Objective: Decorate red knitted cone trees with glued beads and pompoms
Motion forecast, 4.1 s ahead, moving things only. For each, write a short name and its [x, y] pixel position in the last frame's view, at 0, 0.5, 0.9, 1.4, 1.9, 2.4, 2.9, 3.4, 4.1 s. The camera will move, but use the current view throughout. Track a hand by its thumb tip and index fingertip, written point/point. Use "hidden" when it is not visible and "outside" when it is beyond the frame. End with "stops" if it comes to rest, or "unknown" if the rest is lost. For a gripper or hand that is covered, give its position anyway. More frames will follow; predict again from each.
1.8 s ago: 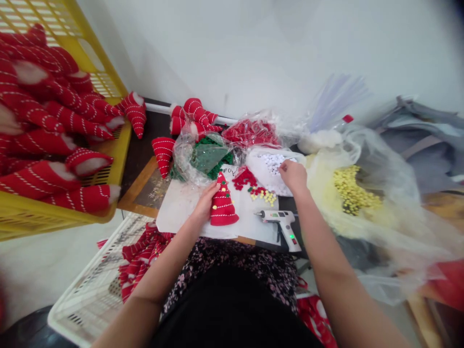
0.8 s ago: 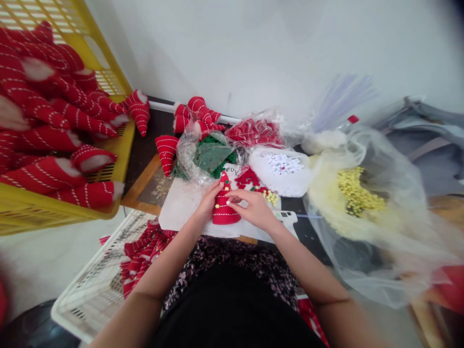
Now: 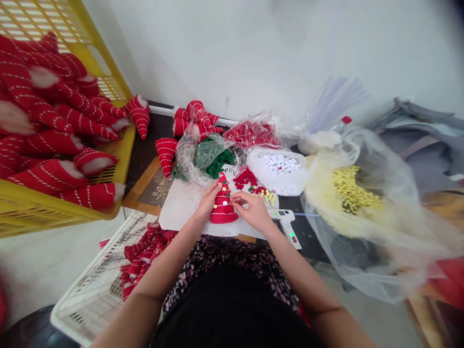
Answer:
red knitted cone tree with pompoms: [223, 203] [191, 235] [152, 249] hidden hidden hidden hidden hidden hidden
red knitted cone tree with white stitching: [166, 155] [166, 155] [166, 155] [158, 149] [214, 189] [247, 194] [261, 190] [246, 190] [248, 190]
white hot glue gun: [284, 218] [284, 218] [284, 218] [285, 219] [299, 219] [335, 232] [322, 214] [304, 213] [298, 209]
left hand: [224, 183]/[225, 184] [192, 208]/[195, 203] [151, 236]/[151, 236] [164, 157]/[163, 151] [208, 171]/[208, 166] [260, 182]/[249, 178] [266, 218]/[276, 199] [235, 202]/[239, 203] [241, 205]/[244, 205]
right hand: [234, 203]/[228, 201] [260, 200]/[255, 198] [287, 216]/[288, 215] [280, 226]/[291, 223] [287, 226]/[288, 223] [295, 231]/[291, 222] [285, 214]/[285, 210] [272, 212]/[268, 205] [267, 207]/[261, 201]

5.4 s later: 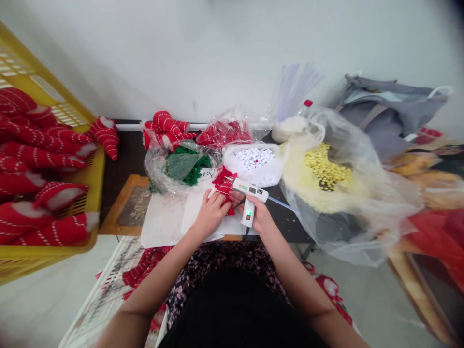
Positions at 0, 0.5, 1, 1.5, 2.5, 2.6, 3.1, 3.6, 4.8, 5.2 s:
white hot glue gun: [250, 193] [267, 196] [277, 209] [274, 224] [272, 225] [276, 222] [263, 215] [265, 219] [269, 223] [257, 228]
left hand: [225, 205]/[230, 206] [211, 187]/[213, 184] [238, 184]/[229, 185] [233, 188]/[226, 177] [234, 187]/[226, 176] [233, 186]/[227, 177] [231, 183]/[227, 178] [229, 183]/[226, 178] [233, 185]/[226, 181] [239, 189]/[229, 185]
right hand: [244, 195]/[239, 189] [264, 196]/[255, 193] [281, 212]/[265, 215] [271, 227]/[260, 238] [266, 230]/[265, 236] [268, 227]/[265, 232] [259, 219]/[257, 233] [258, 226]/[259, 227] [261, 228]/[259, 231] [252, 232]/[254, 234]

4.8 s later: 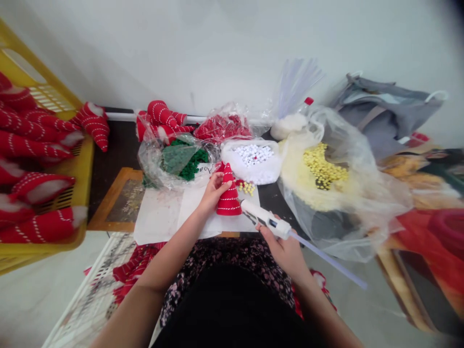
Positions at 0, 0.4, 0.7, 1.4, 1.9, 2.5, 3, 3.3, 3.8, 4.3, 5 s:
white hot glue gun: [268, 220] [246, 231] [237, 234] [249, 223] [248, 219] [261, 212] [265, 208] [258, 206] [254, 207] [253, 204] [263, 207]
left hand: [232, 182]/[225, 178] [238, 186]/[227, 182] [239, 188]/[227, 182] [233, 182]/[227, 181] [233, 181]/[227, 181] [229, 182]/[225, 180] [230, 183]/[226, 180] [228, 186]/[226, 180] [228, 188]/[226, 181] [230, 188]/[227, 181] [226, 186]/[223, 179]
right hand: [260, 226]/[257, 228] [251, 229]/[252, 231] [250, 228]/[252, 233] [255, 219]/[255, 220] [253, 217]/[253, 217] [263, 209]/[258, 228] [262, 210]/[259, 217] [256, 208]/[251, 213] [255, 208]/[255, 222] [255, 199]/[253, 211] [262, 203]/[260, 215]

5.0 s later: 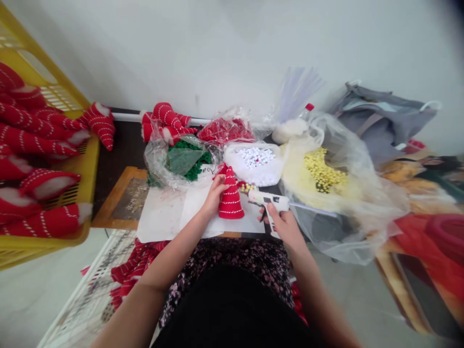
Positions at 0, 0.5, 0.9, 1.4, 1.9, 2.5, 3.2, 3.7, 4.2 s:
red knitted cone tree with white stitching: [231, 197] [222, 192] [217, 193] stops
white hot glue gun: [270, 202] [266, 207] [254, 203] stops
small yellow pompom: hidden hidden hidden hidden [241, 178] [235, 176] [226, 183] [221, 182] [220, 182]
small yellow pompom: hidden hidden hidden hidden hidden hidden hidden [235, 188] [227, 196]
left hand: [229, 186]/[226, 180] [219, 180]/[215, 175] [215, 182]/[212, 177] [217, 184]/[214, 178] [219, 185]/[218, 179] [221, 186]/[217, 180] [222, 186]/[219, 180] [219, 184]/[216, 180] [218, 184]/[215, 179]
right hand: [264, 203]/[261, 216] [266, 201]/[271, 208] [254, 192]/[248, 193] [255, 189]/[250, 188] [238, 179]/[240, 179] [232, 174]/[235, 174] [226, 185]/[222, 184] [233, 188]/[234, 185] [228, 198]/[228, 200]

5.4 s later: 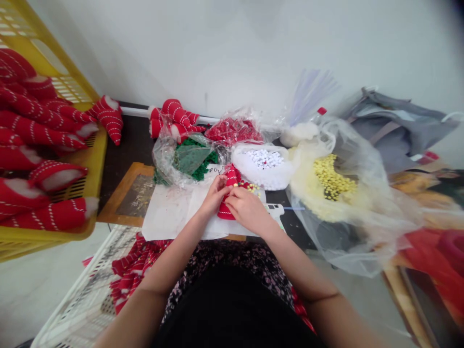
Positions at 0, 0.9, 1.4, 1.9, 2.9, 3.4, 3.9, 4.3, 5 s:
left hand: [233, 188]/[228, 182] [221, 186]/[216, 182] [220, 186]/[216, 182] [220, 186]/[216, 182] [221, 187]/[217, 182] [220, 188]/[216, 183] stops
right hand: [227, 202]/[225, 208] [243, 180]/[239, 181] [228, 209]/[225, 213] [240, 186]/[239, 188] [223, 193]/[220, 198] [231, 149]/[231, 149] [213, 169]/[209, 172] [228, 184]/[229, 182] [232, 192]/[225, 194]

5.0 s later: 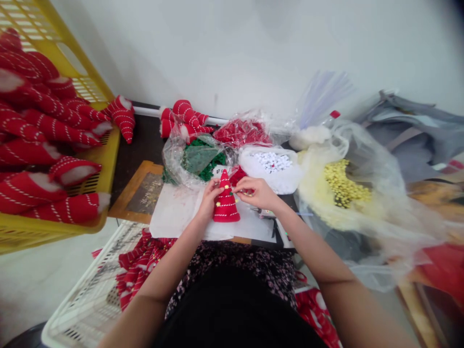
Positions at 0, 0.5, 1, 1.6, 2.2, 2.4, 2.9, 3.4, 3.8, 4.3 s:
small white pompom: hidden hidden hidden [236, 189] [232, 203] stops
right hand: [238, 194]/[231, 195] [231, 181]/[229, 181] [270, 167]/[266, 167] [245, 189]/[240, 191] [235, 203]/[233, 207] [234, 203]/[232, 207] [234, 188]/[233, 191] [249, 173]/[253, 176] [324, 164]/[321, 172] [237, 198]/[239, 202]

